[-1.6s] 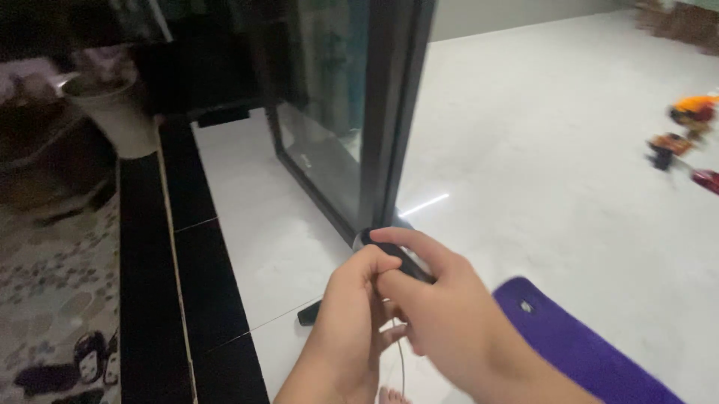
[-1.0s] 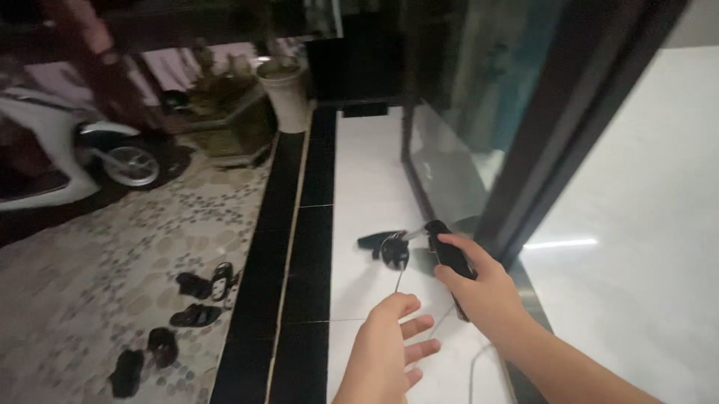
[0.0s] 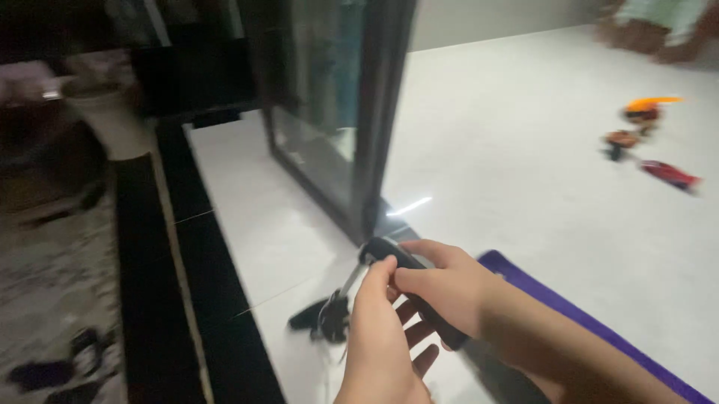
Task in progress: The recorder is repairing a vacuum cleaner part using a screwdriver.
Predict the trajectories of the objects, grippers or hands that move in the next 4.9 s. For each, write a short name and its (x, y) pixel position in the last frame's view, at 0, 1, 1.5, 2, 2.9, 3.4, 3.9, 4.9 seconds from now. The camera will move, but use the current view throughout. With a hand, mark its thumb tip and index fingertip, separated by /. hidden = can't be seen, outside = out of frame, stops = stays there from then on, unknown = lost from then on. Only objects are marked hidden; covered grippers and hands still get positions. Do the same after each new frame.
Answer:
black corded stick vacuum cleaner: (348, 292) (354, 337) (395, 370) (340, 312) (365, 380) (312, 324) (336, 322) (326, 330)
left hand: (384, 257)/(414, 280) (407, 346)/(417, 358) (443, 297)/(461, 314) (364, 306)/(384, 318) (372, 323)/(416, 322) (313, 329)/(363, 337) (276, 274)/(381, 280) (316, 309)/(390, 312)
right hand: (394, 271)/(395, 255) outside/(411, 352) (430, 327)/(407, 309) (368, 340)/(370, 294) (364, 360)/(338, 287) (332, 337)/(301, 303) (343, 301)/(334, 254) (349, 318)/(357, 253)

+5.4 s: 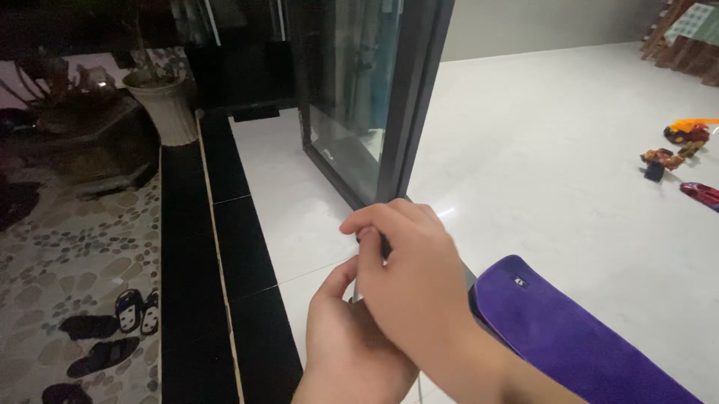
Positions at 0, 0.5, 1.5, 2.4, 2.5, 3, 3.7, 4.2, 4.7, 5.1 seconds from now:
black corded stick vacuum cleaner: (356, 292) (355, 288) (369, 276) (348, 276) (352, 276) (342, 269) (363, 280) (350, 263) (371, 277) (366, 277)
left hand: (357, 261)/(402, 250) (346, 284)/(383, 275) (365, 283)/(414, 288) (323, 301)/(344, 302) (332, 298)/(347, 301) (315, 310)/(329, 311) (349, 313)/(370, 307) (361, 315)/(379, 318) (374, 284)/(397, 293) (355, 294)/(386, 278)
right hand: (371, 230)/(353, 230) (368, 295)/(345, 281) (402, 268)/(379, 197) (391, 280)/(364, 181) (397, 288)/(367, 190) (376, 324)/(391, 244) (371, 287)/(367, 225) (371, 279)/(385, 243) (381, 253)/(375, 208) (375, 259)/(356, 254)

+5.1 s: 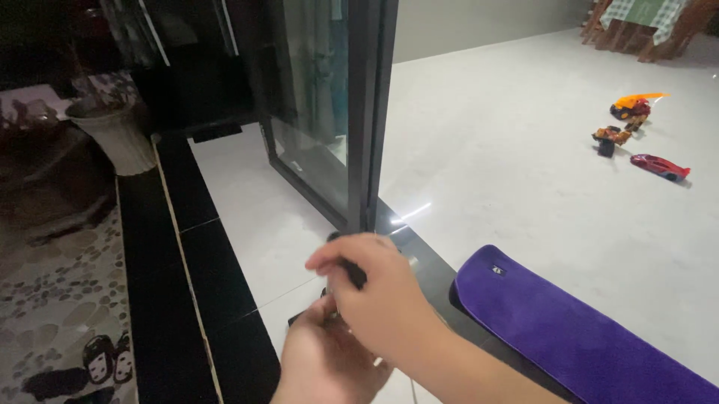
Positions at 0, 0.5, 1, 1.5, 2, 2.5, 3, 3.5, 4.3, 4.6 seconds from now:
black corded stick vacuum cleaner: (334, 292) (326, 293) (333, 294) (338, 292) (341, 286) (317, 288) (325, 274) (310, 241) (286, 164) (283, 159)
left hand: (326, 310)/(357, 289) (306, 280)/(350, 267) (321, 284)/(364, 270) (331, 276)/(393, 291) (320, 264)/(382, 276) (304, 274)/(336, 270) (307, 228)/(377, 248) (287, 209)/(340, 220) (266, 127)/(299, 140) (278, 132)/(295, 138)
right hand: (338, 273)/(318, 270) (327, 289)/(291, 288) (343, 277)/(314, 284) (352, 307)/(346, 251) (345, 243)/(347, 211) (311, 302)/(314, 269) (327, 246)/(330, 208) (312, 223)/(302, 227) (276, 161)/(272, 150) (283, 154)/(276, 156)

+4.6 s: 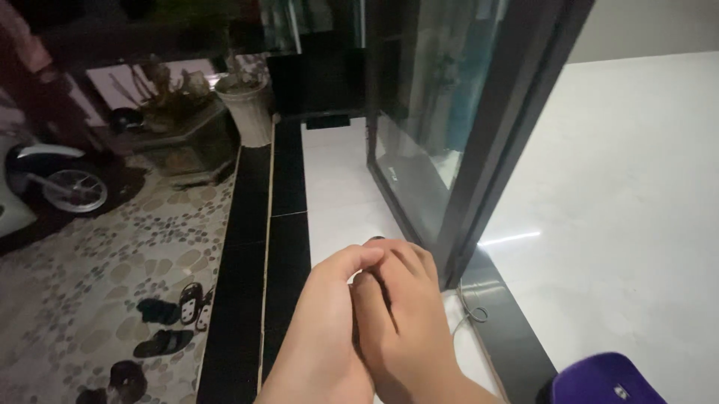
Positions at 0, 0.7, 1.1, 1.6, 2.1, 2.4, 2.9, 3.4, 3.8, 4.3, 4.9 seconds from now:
black corded stick vacuum cleaner: (365, 286) (374, 282) (387, 272) (386, 283) (387, 288) (391, 282) (391, 286) (394, 293) (399, 280) (377, 286) (383, 278)
left hand: (367, 246)/(391, 253) (366, 283)/(388, 315) (412, 249)/(409, 266) (412, 266)/(408, 295) (404, 283)/(393, 297) (394, 254)/(411, 269) (399, 271)/(412, 284) (434, 267)/(427, 291) (440, 240)/(436, 277) (408, 297)/(417, 319) (423, 251)/(418, 295)
right hand: (367, 278)/(357, 271) (375, 293)/(364, 262) (367, 253)/(358, 243) (377, 284)/(370, 278) (387, 301)/(366, 296) (386, 274)/(359, 257) (384, 305)/(379, 254) (404, 289)/(402, 255) (396, 243)/(390, 237) (397, 312)/(381, 277) (370, 245)/(374, 236)

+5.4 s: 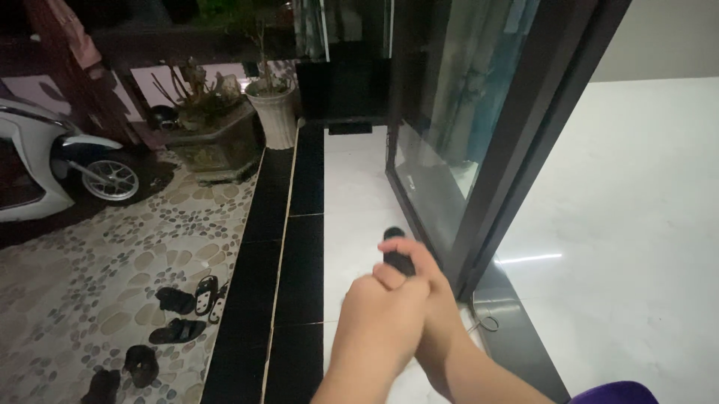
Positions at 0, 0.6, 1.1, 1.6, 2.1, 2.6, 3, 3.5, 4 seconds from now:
black corded stick vacuum cleaner: (389, 275) (403, 285) (402, 278) (390, 277) (390, 266) (382, 283) (400, 272) (399, 271) (383, 279)
left hand: (418, 285)/(404, 310) (460, 270)/(447, 317) (456, 271)/(451, 313) (417, 276)/(420, 315) (426, 236)/(437, 280) (414, 280)/(405, 320) (450, 250)/(444, 298) (442, 249)/(444, 294) (416, 266)/(414, 310)
right hand: (373, 259)/(378, 254) (414, 254)/(414, 253) (424, 263)/(421, 252) (387, 280)/(389, 263) (385, 244)/(388, 230) (378, 298)/(381, 277) (395, 265)/(396, 252) (399, 249)/(403, 240) (384, 283)/(389, 265)

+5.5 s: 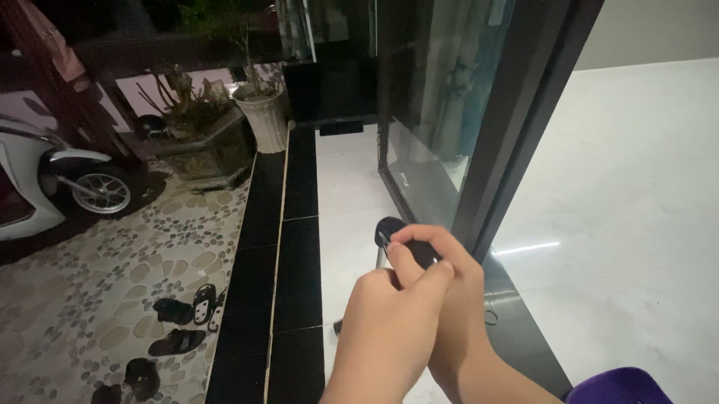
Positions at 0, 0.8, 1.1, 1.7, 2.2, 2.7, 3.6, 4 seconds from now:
black corded stick vacuum cleaner: (379, 275) (359, 277) (364, 280) (365, 264) (350, 284) (361, 307) (325, 301) (307, 298)
left hand: (444, 267)/(423, 319) (400, 299)/(391, 337) (404, 241)/(411, 319) (382, 224)/(404, 281) (381, 314)/(392, 340) (384, 240)/(431, 306) (285, 255)/(300, 265) (250, 279)/(267, 286)
right hand: (389, 243)/(391, 248) (375, 310)/(380, 287) (388, 249)/(398, 235) (378, 245)/(380, 229) (381, 332)/(384, 285) (400, 265)/(406, 246) (337, 213)/(349, 181) (329, 226)/(344, 198)

